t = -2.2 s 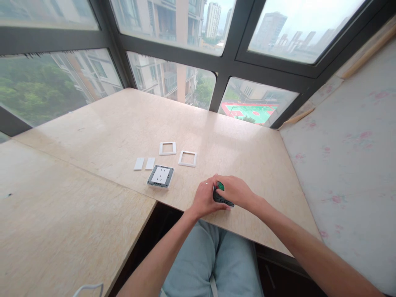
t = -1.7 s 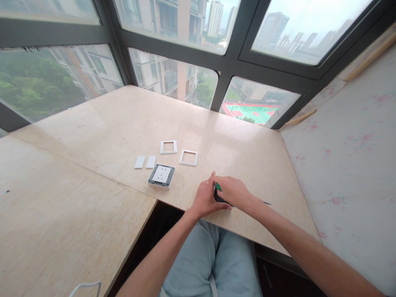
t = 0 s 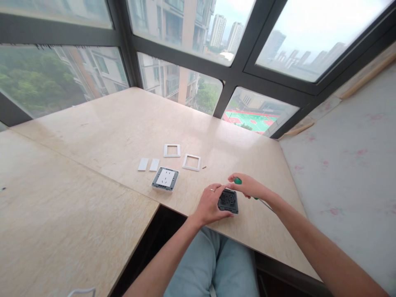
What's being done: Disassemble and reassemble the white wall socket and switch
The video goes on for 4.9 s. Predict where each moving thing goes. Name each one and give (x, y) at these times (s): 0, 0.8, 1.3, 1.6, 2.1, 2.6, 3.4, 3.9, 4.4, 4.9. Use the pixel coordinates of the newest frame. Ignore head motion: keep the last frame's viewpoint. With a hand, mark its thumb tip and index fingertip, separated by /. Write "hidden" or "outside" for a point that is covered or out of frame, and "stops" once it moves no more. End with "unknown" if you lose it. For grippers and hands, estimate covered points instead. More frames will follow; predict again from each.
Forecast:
green-handled screwdriver: (240, 182) (245, 207) (247, 206) (252, 212) (244, 210) (238, 207) (195, 178) (193, 173) (215, 186) (209, 177)
dark grey switch mechanism: (228, 200) (231, 203) (232, 201) (209, 188) (117, 175) (130, 166) (126, 159) (117, 161) stops
white switch back box: hidden (231, 215) (236, 215) (228, 202) (227, 201) (224, 201) (186, 176) (182, 168) stops
white rocker cover: (143, 164) (143, 164) (143, 164) (143, 164) (143, 164) (143, 164) (145, 155) (139, 156) (134, 156) (134, 156)
white rocker cover: (154, 165) (154, 165) (154, 165) (154, 165) (154, 165) (154, 165) (154, 165) (154, 165) (157, 159) (159, 154)
left hand: (234, 218)/(228, 186) (232, 216)/(228, 188) (233, 216)/(231, 183) (216, 198)/(200, 168) (129, 176)/(101, 167) (138, 167)/(120, 161) (139, 165)/(146, 161) (146, 164)/(149, 164) (157, 163)/(157, 153) (161, 151)/(158, 146)
right hand: (227, 185)/(229, 182) (236, 215)/(229, 193) (237, 214)/(234, 190) (242, 217)/(236, 196) (237, 214)/(232, 195) (232, 211)/(227, 194) (191, 185)/(189, 172) (188, 177)/(188, 166) (205, 185)/(206, 177) (208, 167)/(210, 162)

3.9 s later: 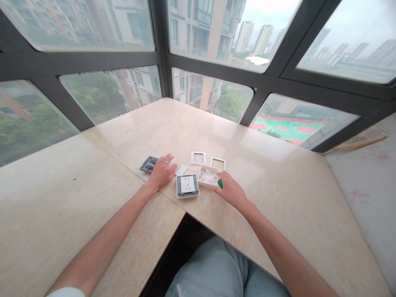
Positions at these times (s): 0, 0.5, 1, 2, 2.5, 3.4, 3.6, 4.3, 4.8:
green-handled screwdriver: (220, 184) (244, 201) (237, 189) (340, 232) outside (356, 243) (349, 240) (322, 224) (323, 223)
white socket with grey rim: (187, 186) (187, 186) (187, 186) (251, 220) (260, 225) (261, 225) (262, 226) stops
white rocker cover: (181, 170) (184, 165) (188, 160) (191, 161) stops
left hand: (175, 169)/(177, 169) (184, 169)/(185, 159) (190, 158)/(187, 153) (250, 240)/(251, 200) (266, 249)/(263, 205) (269, 246)/(262, 207) stops
right hand: (215, 187)/(215, 175) (234, 199)/(234, 189) (236, 179)/(238, 173) (370, 223)/(359, 210) outside (367, 235)/(368, 233) (356, 231)/(353, 225) (330, 219)/(316, 216) (328, 225)/(309, 213)

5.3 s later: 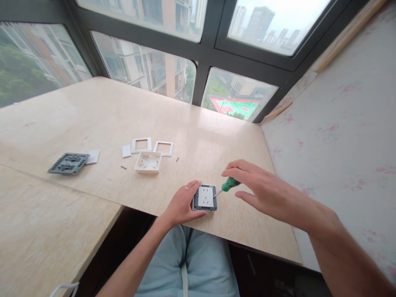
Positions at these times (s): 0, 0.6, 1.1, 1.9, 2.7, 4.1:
green-handled screwdriver: (228, 186) (231, 188) (230, 186) (230, 188) (231, 189) (257, 196)
right hand: (230, 189)/(220, 180) (232, 192)/(223, 173) (235, 188)/(222, 182) (225, 176)/(231, 161) (242, 191)/(223, 173) (240, 173)/(236, 164)

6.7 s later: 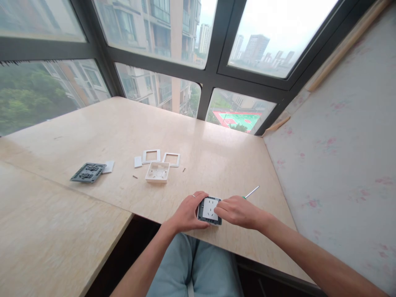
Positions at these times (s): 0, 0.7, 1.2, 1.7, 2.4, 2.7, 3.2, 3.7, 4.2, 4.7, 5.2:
green-handled screwdriver: (245, 197) (238, 200) (232, 205) (233, 203) (234, 203) (238, 200) (246, 203) (220, 207) (248, 203) (214, 206) (201, 189)
white socket with grey rim: (210, 210) (208, 205) (207, 210) (209, 214) (213, 226) (212, 223) (215, 221) (213, 222) (206, 222) (204, 219) (206, 219)
left hand: (208, 225)/(211, 198) (199, 201)/(200, 186) (202, 221)/(205, 194) (201, 228)/(199, 197) (205, 227)/(202, 191) (199, 214)/(192, 188) (211, 238)/(207, 197) (205, 239)/(211, 201) (198, 238)/(212, 206) (203, 239)/(209, 203) (213, 233)/(209, 201)
right hand: (220, 210)/(223, 215) (213, 215)/(217, 220) (207, 223)/(212, 227) (205, 215)/(205, 217) (207, 216)/(207, 214) (210, 208)/(208, 210) (215, 210)/(210, 209) (215, 209)/(207, 206) (212, 210)/(206, 208) (209, 207)/(203, 206) (211, 203)/(204, 200)

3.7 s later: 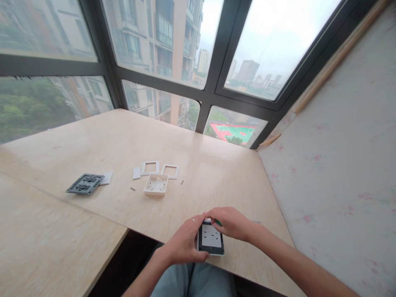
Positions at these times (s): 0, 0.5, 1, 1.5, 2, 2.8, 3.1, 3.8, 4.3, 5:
green-handled screwdriver: (218, 221) (246, 217) (212, 221) (200, 202) (189, 187) (218, 198) (219, 221) (227, 223) (219, 220) (214, 213)
white socket with grey rim: (211, 238) (204, 237) (202, 235) (204, 234) (204, 234) (202, 229) (201, 231) (202, 228) (201, 222) (202, 221)
small metal screw: hidden hidden hidden (207, 219) (184, 197) (171, 192) stops
left hand: (203, 257)/(209, 215) (196, 255)/(211, 220) (201, 257)/(207, 217) (211, 250)/(207, 215) (215, 264)/(205, 216) (207, 252)/(198, 210) (206, 251)/(200, 213) (210, 246)/(200, 213) (206, 233)/(197, 209) (207, 235)/(197, 209)
right hand: (213, 224)/(205, 221) (211, 224)/(205, 222) (207, 222)/(201, 221) (209, 217)/(203, 214) (187, 192)/(183, 189) (218, 173)/(220, 178) (223, 202)/(223, 205) (216, 214)/(216, 217) (206, 213)/(207, 216) (214, 203)/(215, 205)

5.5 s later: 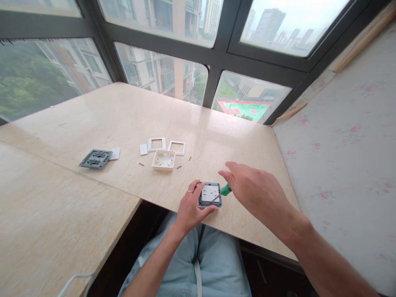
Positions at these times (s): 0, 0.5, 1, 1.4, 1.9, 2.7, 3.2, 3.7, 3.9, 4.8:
green-handled screwdriver: (226, 190) (224, 188) (225, 190) (227, 186) (227, 187) (223, 191) (224, 195) (225, 195) (227, 194) (256, 177)
right hand: (221, 173)/(226, 176) (220, 176)/(230, 177) (220, 175)/(227, 168) (218, 187)/(219, 173) (217, 188)/(218, 171) (227, 194)/(211, 184) (229, 198)/(213, 189) (232, 199)/(215, 190) (226, 184)/(231, 178) (249, 168)/(263, 145)

